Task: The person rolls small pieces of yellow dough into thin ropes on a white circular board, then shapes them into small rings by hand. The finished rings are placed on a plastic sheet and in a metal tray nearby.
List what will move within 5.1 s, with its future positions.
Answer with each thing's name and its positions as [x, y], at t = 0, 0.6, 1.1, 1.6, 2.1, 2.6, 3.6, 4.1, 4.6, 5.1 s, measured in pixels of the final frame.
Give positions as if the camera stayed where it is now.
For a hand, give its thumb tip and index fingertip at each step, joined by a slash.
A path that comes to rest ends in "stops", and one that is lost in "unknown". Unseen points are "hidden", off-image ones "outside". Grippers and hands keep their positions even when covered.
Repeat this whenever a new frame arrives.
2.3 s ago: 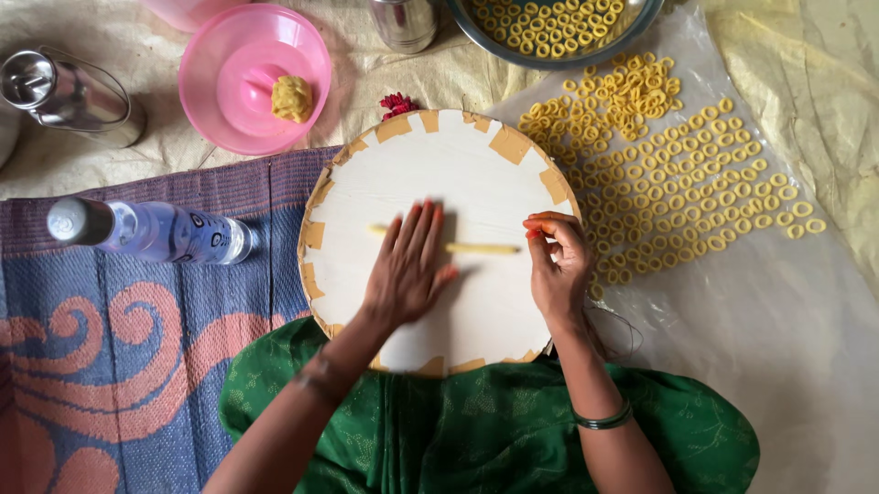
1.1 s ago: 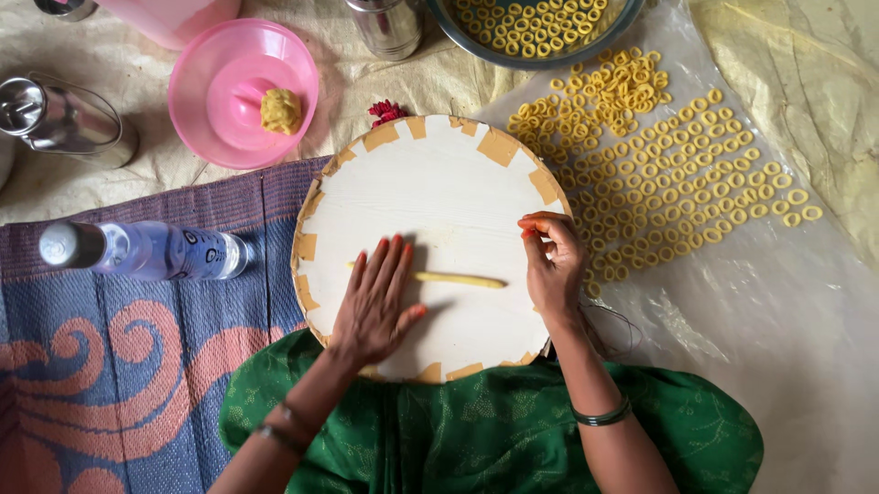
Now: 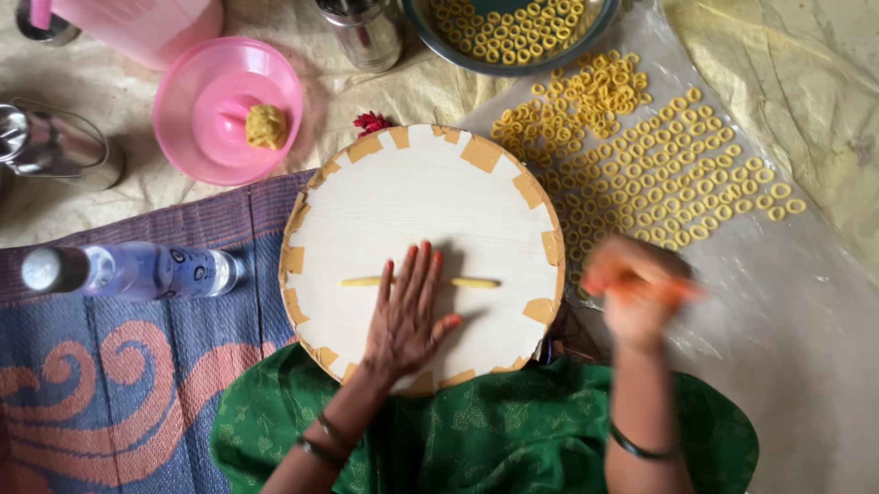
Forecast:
yellow dough rope: [420, 281] [420, 217] [426, 282] [421, 227] [427, 273] [426, 231] [433, 237] [431, 261] [428, 228] [429, 257]
left hand: [462, 316]/[435, 252] [464, 158]/[422, 114] [525, 314]/[495, 253] [528, 184]/[493, 135] [534, 287]/[514, 230] [455, 204]/[424, 155] [432, 225]/[398, 173] [414, 251]/[382, 198] [417, 199]/[382, 148] [472, 248]/[431, 195]
right hand: [705, 301]/[606, 289] [588, 217]/[541, 257] [618, 211]/[561, 250] [618, 212]/[563, 250] [615, 210]/[560, 247] [607, 206]/[555, 246] [590, 206]/[549, 248] [580, 205]/[542, 248] [575, 205]/[538, 247] [570, 205]/[538, 248]

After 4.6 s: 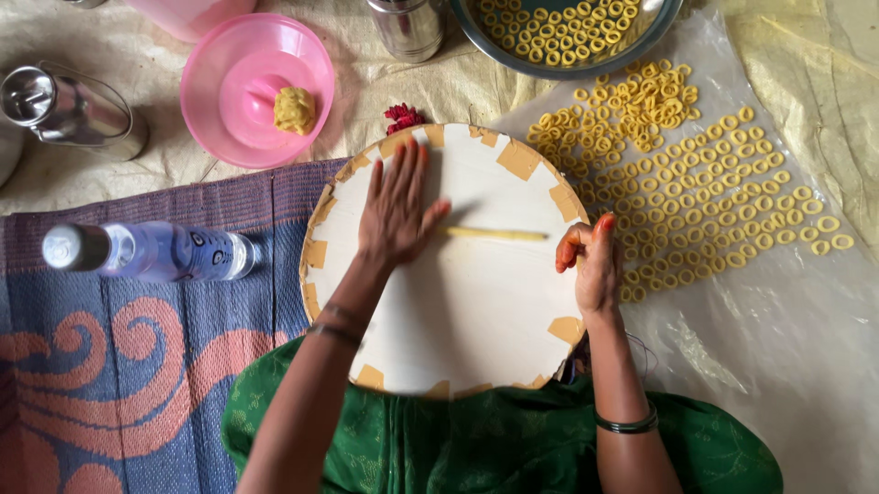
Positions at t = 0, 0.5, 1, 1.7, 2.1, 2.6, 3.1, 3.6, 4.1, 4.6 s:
yellow dough rope: [457, 232] [457, 262] [457, 247] [458, 229] [455, 282] [468, 224] [466, 253] [463, 259] [469, 236] [462, 272]
left hand: [449, 201]/[418, 145] [503, 257]/[464, 198] [509, 221]/[473, 165] [557, 209]/[532, 149] [560, 337]/[547, 272] [583, 210]/[561, 151] [582, 270]/[567, 209] [489, 266]/[465, 208] [506, 217]/[471, 161] [451, 301]/[419, 231]
right hand: [618, 222]/[572, 261] [614, 222]/[571, 263] [615, 221]/[569, 260] [635, 220]/[582, 258] [638, 222]/[586, 257] [673, 221]/[607, 252] [661, 219]/[601, 252] [646, 218]/[590, 252] [629, 216]/[583, 257] [634, 217]/[584, 255]

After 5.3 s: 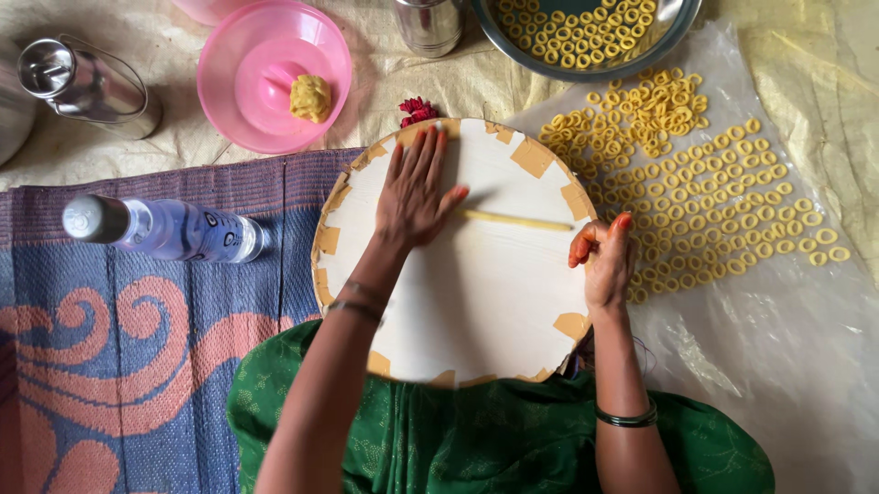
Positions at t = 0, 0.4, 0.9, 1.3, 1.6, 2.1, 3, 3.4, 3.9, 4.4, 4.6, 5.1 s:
yellow dough rope: [479, 215] [466, 248] [468, 250] [467, 245] [464, 245] [419, 239] [418, 237] [420, 256] [436, 199] [434, 255] [434, 267] [446, 201]
short yellow dough rope piece: hidden hidden hidden hidden hidden [590, 238] [720, 321] stops
left hand: [467, 185]/[437, 131] [453, 269]/[440, 207] [461, 259]/[466, 226] [459, 252]/[463, 238] [461, 251]/[462, 237] [462, 247]/[460, 228] [464, 246]/[451, 200] [482, 305]/[452, 239] [508, 164]/[469, 112] [508, 303]/[485, 238] [502, 323]/[482, 256] [527, 165]/[488, 110]
right hand: [634, 220]/[586, 257] [482, 255]/[494, 239] [477, 259]/[476, 247] [482, 253]/[480, 240] [476, 252]/[481, 244] [597, 213]/[610, 196] [686, 233]/[700, 219] [520, 266]/[514, 257] [561, 234]/[557, 224] [556, 235]/[552, 226] [555, 239]/[552, 230] [549, 226]/[546, 216]

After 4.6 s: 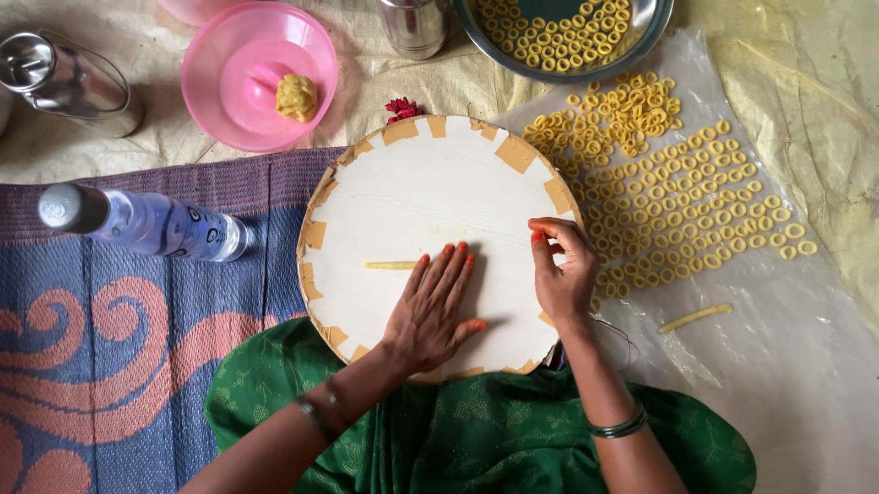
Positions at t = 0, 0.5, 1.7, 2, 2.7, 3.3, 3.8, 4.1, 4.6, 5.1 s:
yellow dough rope: [419, 265] [431, 202] [436, 251] [437, 270] [440, 237] [443, 216] [443, 250] [443, 235] [441, 246] [441, 237]
left hand: [487, 320]/[466, 254] [509, 165]/[471, 112] [478, 268]/[453, 200] [465, 293]/[428, 230] [478, 230]/[444, 169] [483, 178]/[447, 122] [495, 276]/[475, 206] [498, 227]/[469, 166] [461, 237]/[441, 176] [519, 215]/[479, 160]
right hand: [537, 236]/[534, 227] [531, 225]/[528, 215] [534, 224]/[531, 214] [551, 214]/[535, 204] [563, 206]/[541, 207] stops

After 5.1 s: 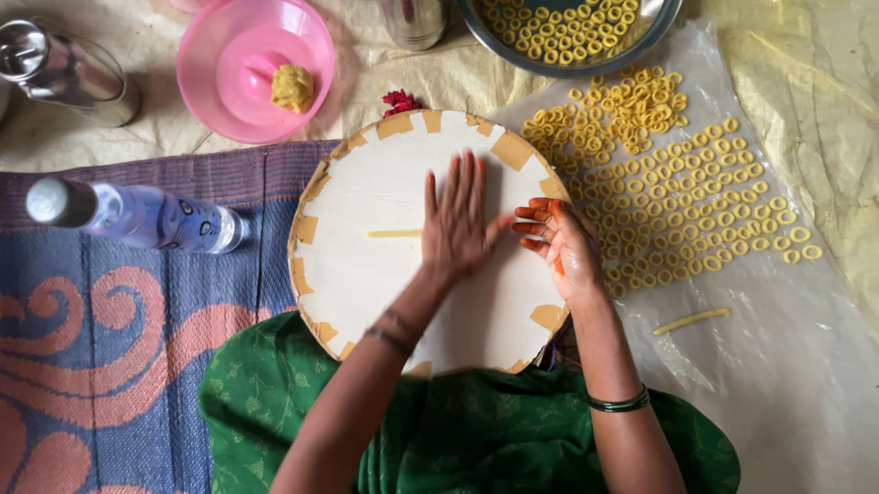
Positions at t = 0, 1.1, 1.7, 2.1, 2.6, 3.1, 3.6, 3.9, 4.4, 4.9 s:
yellow dough rope: [434, 233] [438, 213] [438, 221] [447, 225] [440, 202] [445, 233] [469, 231] [469, 260] [479, 233] [480, 228]
left hand: [513, 213]/[475, 156] [532, 170]/[498, 115] [415, 223]/[367, 186] [418, 228]/[376, 192] [407, 224]/[365, 195] [401, 222]/[363, 196] [379, 214]/[363, 187] [317, 173]/[346, 146] [331, 165]/[364, 147] [325, 164]/[364, 146]
right hand: [559, 204]/[536, 203] [591, 203]/[566, 203] [580, 206]/[562, 204] [456, 231]/[490, 181] [464, 163]/[496, 119] [464, 229]/[493, 182] [472, 222]/[499, 176] [475, 272]/[504, 224] [484, 219]/[513, 175] [447, 209]/[475, 164]

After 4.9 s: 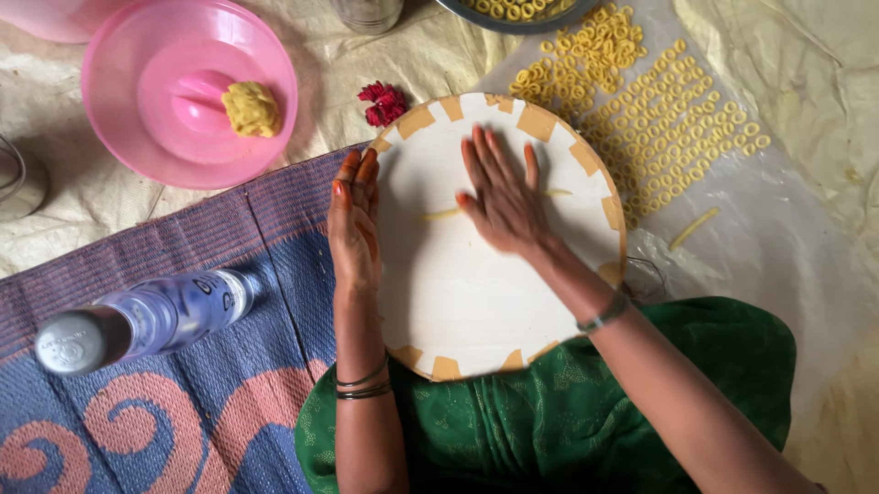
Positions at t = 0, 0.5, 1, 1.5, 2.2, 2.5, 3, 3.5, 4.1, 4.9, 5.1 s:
yellow dough rope: [496, 203] [501, 234] [489, 183] [499, 244] [499, 249] [493, 188] [502, 239] [488, 187] [493, 232] [481, 179] [487, 205]
left hand: [335, 185]/[355, 153] [323, 184]/[359, 151] [321, 181]/[361, 148] [319, 178]/[359, 146] [363, 184]/[374, 180] [351, 187]/[364, 197] [363, 174]/[375, 172] [371, 169]/[379, 169] [342, 168]/[359, 173] [348, 163]/[370, 165] [359, 182]/[351, 159]
right hand: [459, 194]/[471, 141] [473, 267]/[480, 207] [418, 158]/[430, 103] [437, 288]/[448, 227] [437, 301]/[449, 239] [419, 172]/[431, 121] [438, 283]/[440, 227] [396, 172]/[402, 116] [411, 272]/[419, 210] [422, 142]/[430, 89] [429, 192]/[437, 139]

